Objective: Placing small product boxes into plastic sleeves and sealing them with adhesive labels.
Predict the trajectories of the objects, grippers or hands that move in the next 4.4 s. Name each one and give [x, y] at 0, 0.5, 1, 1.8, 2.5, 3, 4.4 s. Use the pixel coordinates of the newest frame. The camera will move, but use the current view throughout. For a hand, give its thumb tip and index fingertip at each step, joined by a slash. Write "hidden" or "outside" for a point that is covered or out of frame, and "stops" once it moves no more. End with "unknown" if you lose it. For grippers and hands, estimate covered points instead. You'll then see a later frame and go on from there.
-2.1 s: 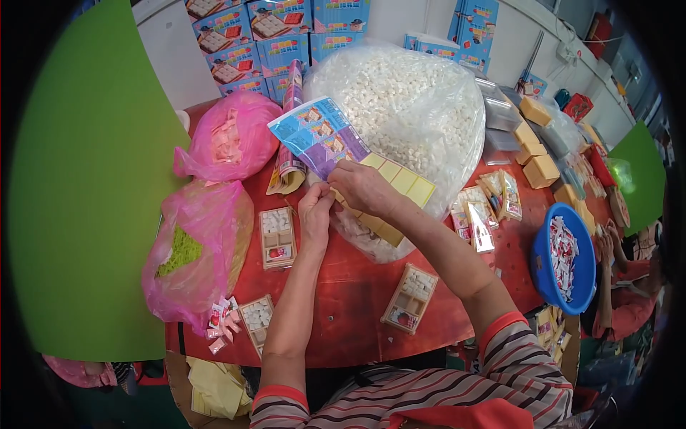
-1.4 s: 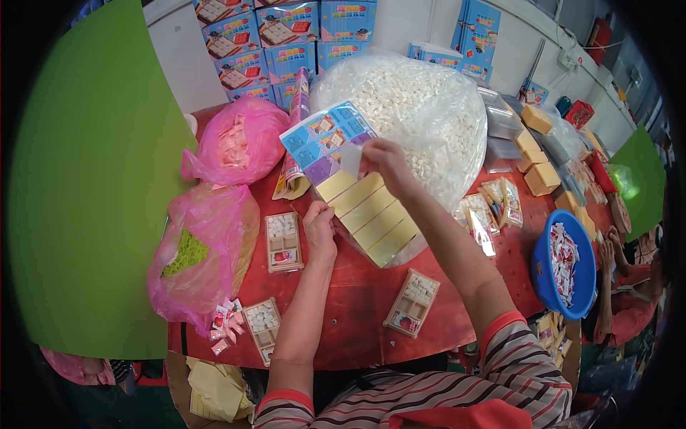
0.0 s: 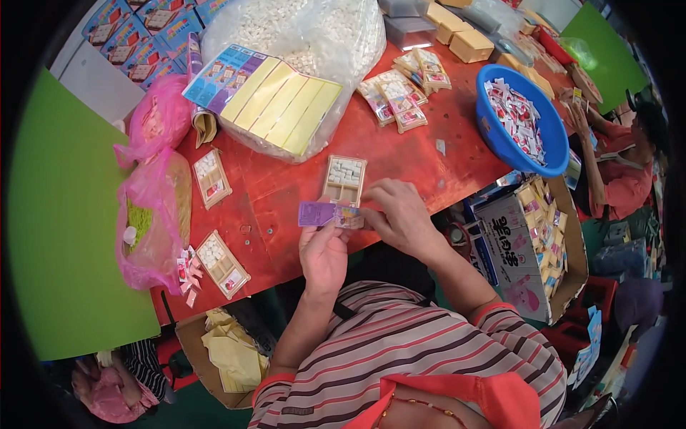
beige compartment tray box: [343, 187] [343, 187] [341, 188] [341, 186] [344, 186] [348, 199] [362, 211]
purple adhesive label: [333, 216] [382, 184] [336, 190] [333, 194] [339, 193] [346, 208] [362, 223]
left hand: [330, 222]/[329, 196] [334, 214]/[332, 196] [350, 229]/[347, 211] [352, 223]/[347, 206] [362, 217]/[347, 193] [369, 236]/[352, 210] [360, 237]/[358, 215]
right hand: [369, 210]/[370, 198] [404, 188]/[404, 191] [348, 185]/[350, 185] [350, 188]/[354, 188] [362, 164]/[363, 154] [346, 174]/[358, 167] [364, 195]/[360, 189]

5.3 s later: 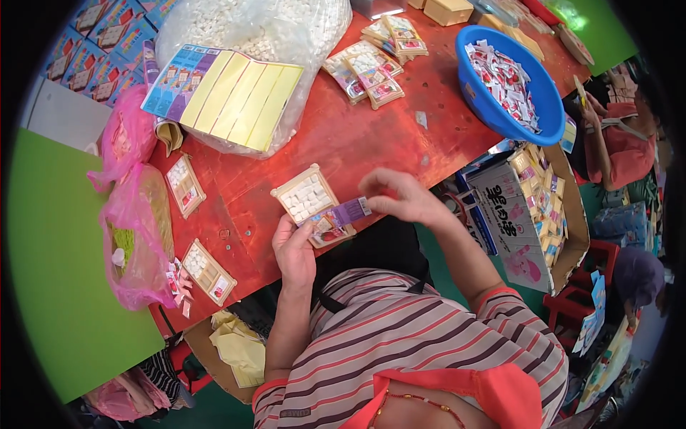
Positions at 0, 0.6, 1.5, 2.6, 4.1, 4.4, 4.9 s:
yellow label backing sheet: [223, 94] [223, 94] [223, 94] [223, 94] [229, 80] [232, 80] [233, 97]
beige compartment tray box: [314, 208] [320, 268] [340, 211] [424, 87] stops
beige compartment tray box: [209, 272] [209, 272] [209, 272] [210, 264] [285, 214] stops
purple adhesive label: [330, 221] [344, 260] hidden hidden hidden hidden hidden
left hand: [307, 222]/[307, 203] [317, 251]/[326, 258] [340, 225]/[339, 202] [243, 268]/[212, 262] [200, 112]/[205, 114] [199, 113]/[204, 113] [195, 117]/[202, 115]
right hand: [368, 200]/[362, 187] [344, 256]/[345, 248] [357, 233]/[346, 204] [299, 189]/[285, 163] [199, 106]/[196, 102] [197, 106]/[198, 104] [202, 112]/[199, 108]

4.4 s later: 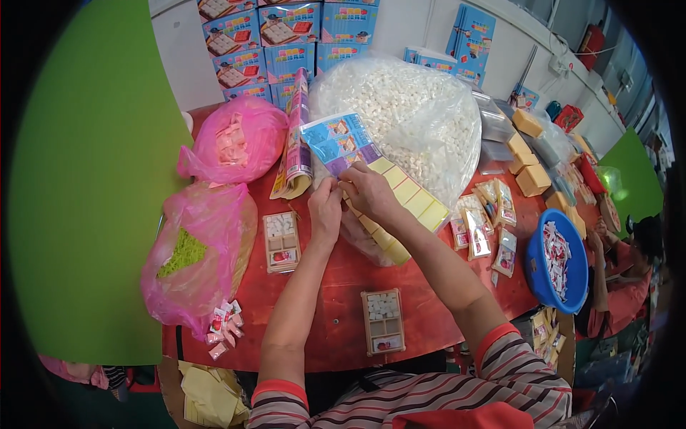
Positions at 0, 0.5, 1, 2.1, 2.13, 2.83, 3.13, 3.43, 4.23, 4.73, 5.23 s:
yellow label backing sheet: [381, 178] [378, 196] [374, 200] [374, 192] stops
purple adhesive label: [353, 159] [354, 167] [348, 169] [437, 319] [423, 317] [378, 358] [380, 366] [381, 344] [378, 325] stops
left hand: [338, 187]/[342, 189] [340, 192]/[347, 193] [340, 194]/[346, 197] [416, 324]/[409, 282] [413, 327]/[407, 288] [348, 357]/[357, 334] [341, 361]/[346, 340] [344, 339]/[347, 331] [348, 327]/[341, 318] [386, 345]/[377, 320] [395, 349]/[379, 318]
right hand: [345, 182]/[345, 179] [350, 192]/[349, 187] [352, 179]/[353, 179] [445, 313]/[442, 307] [430, 322]/[428, 315] [405, 355]/[407, 349] [405, 362]/[408, 357] [405, 339]/[408, 335] [399, 317]/[401, 314] [395, 318]/[398, 315] [403, 296]/[403, 288]

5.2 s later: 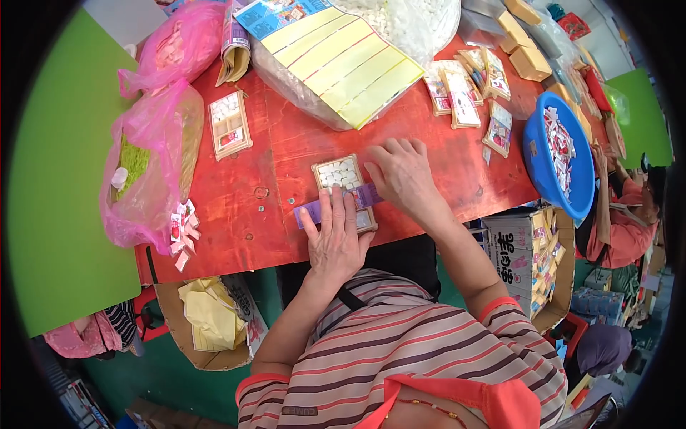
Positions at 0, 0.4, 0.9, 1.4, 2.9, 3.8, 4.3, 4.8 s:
beige compartment tray box: [344, 197] [343, 199] [363, 219] [367, 222] [408, 283] [413, 285] [405, 254] [422, 199]
purple adhesive label: [339, 204] [340, 206] [359, 227] [365, 230] [432, 284] [426, 270] [422, 257] [426, 210]
left hand: [370, 234]/[346, 196] [371, 237]/[347, 197] [369, 261]/[364, 221] [372, 254]/[363, 217] [346, 267]/[359, 278] [359, 281]/[357, 284] [350, 246]/[354, 245] [393, 209]/[399, 189]
right hand: [370, 166]/[370, 157] [348, 169]/[344, 159] [368, 191]/[374, 181] [376, 198]/[369, 190] [392, 276]/[393, 270] [382, 283]/[381, 247] [396, 258]/[400, 221] [408, 214]/[405, 201]

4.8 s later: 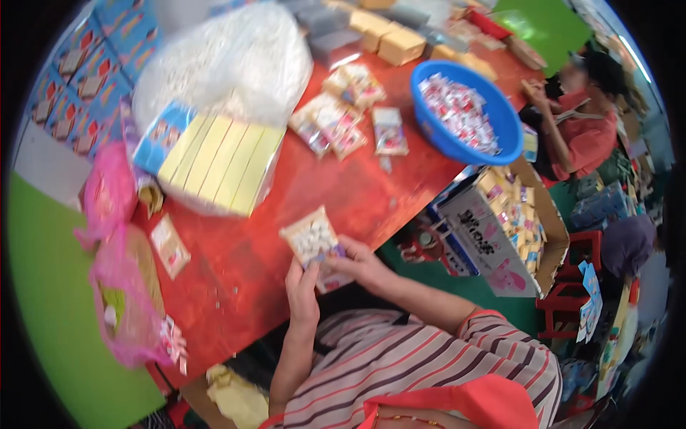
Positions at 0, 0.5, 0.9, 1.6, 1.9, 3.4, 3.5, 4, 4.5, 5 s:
beige compartment tray box: [318, 249] [359, 172] [401, 129] [338, 207] [359, 210] [394, 167] stops
purple adhesive label: [327, 255] [361, 179] [404, 132] [342, 216] [364, 219] [396, 171] stops
left hand: [313, 263]/[313, 242] [337, 232]/[332, 212] [274, 262]/[268, 246] [329, 221]/[333, 208] [336, 237]/[334, 224] [169, 177]/[172, 176] [170, 172]/[173, 173] [176, 179]/[177, 179] stops
right hand: [327, 261]/[321, 250] [368, 175]/[365, 167] [399, 130]/[400, 117] [343, 217]/[337, 192] [363, 219]/[350, 200] [215, 185]/[200, 166] [198, 177]/[186, 165] [178, 173]/[179, 170] stops

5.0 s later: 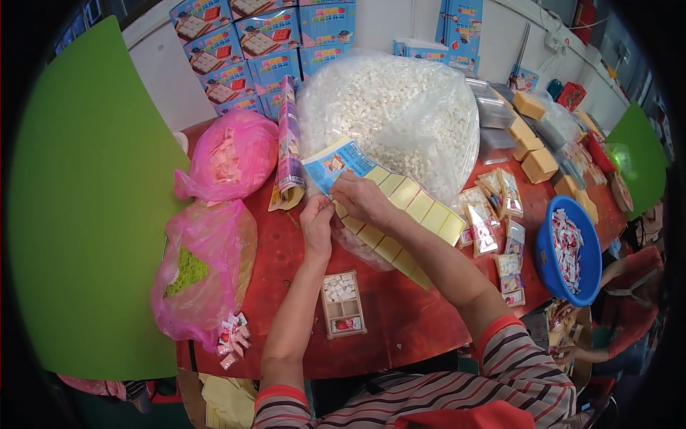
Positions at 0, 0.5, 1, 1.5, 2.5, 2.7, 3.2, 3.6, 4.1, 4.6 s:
blue adhesive label: [345, 172] [404, 111] [465, 250] [354, 334] [333, 332] [336, 317] [337, 306] stops
left hand: [329, 202]/[333, 205] [322, 204]/[323, 204] [362, 269]/[335, 232] [340, 343]/[344, 319] [299, 337]/[300, 321] [301, 320]/[299, 309] [311, 310]/[305, 305] [305, 315]/[283, 305] [359, 328]/[342, 302] [362, 328]/[340, 303]
right hand: [336, 195]/[337, 194] [448, 97]/[441, 97] [492, 260]/[483, 256] [375, 330]/[377, 318] [361, 328]/[367, 324] [358, 311]/[362, 307] [359, 298]/[365, 298] [359, 298]/[364, 296] [357, 302]/[364, 298] [362, 286]/[365, 282]

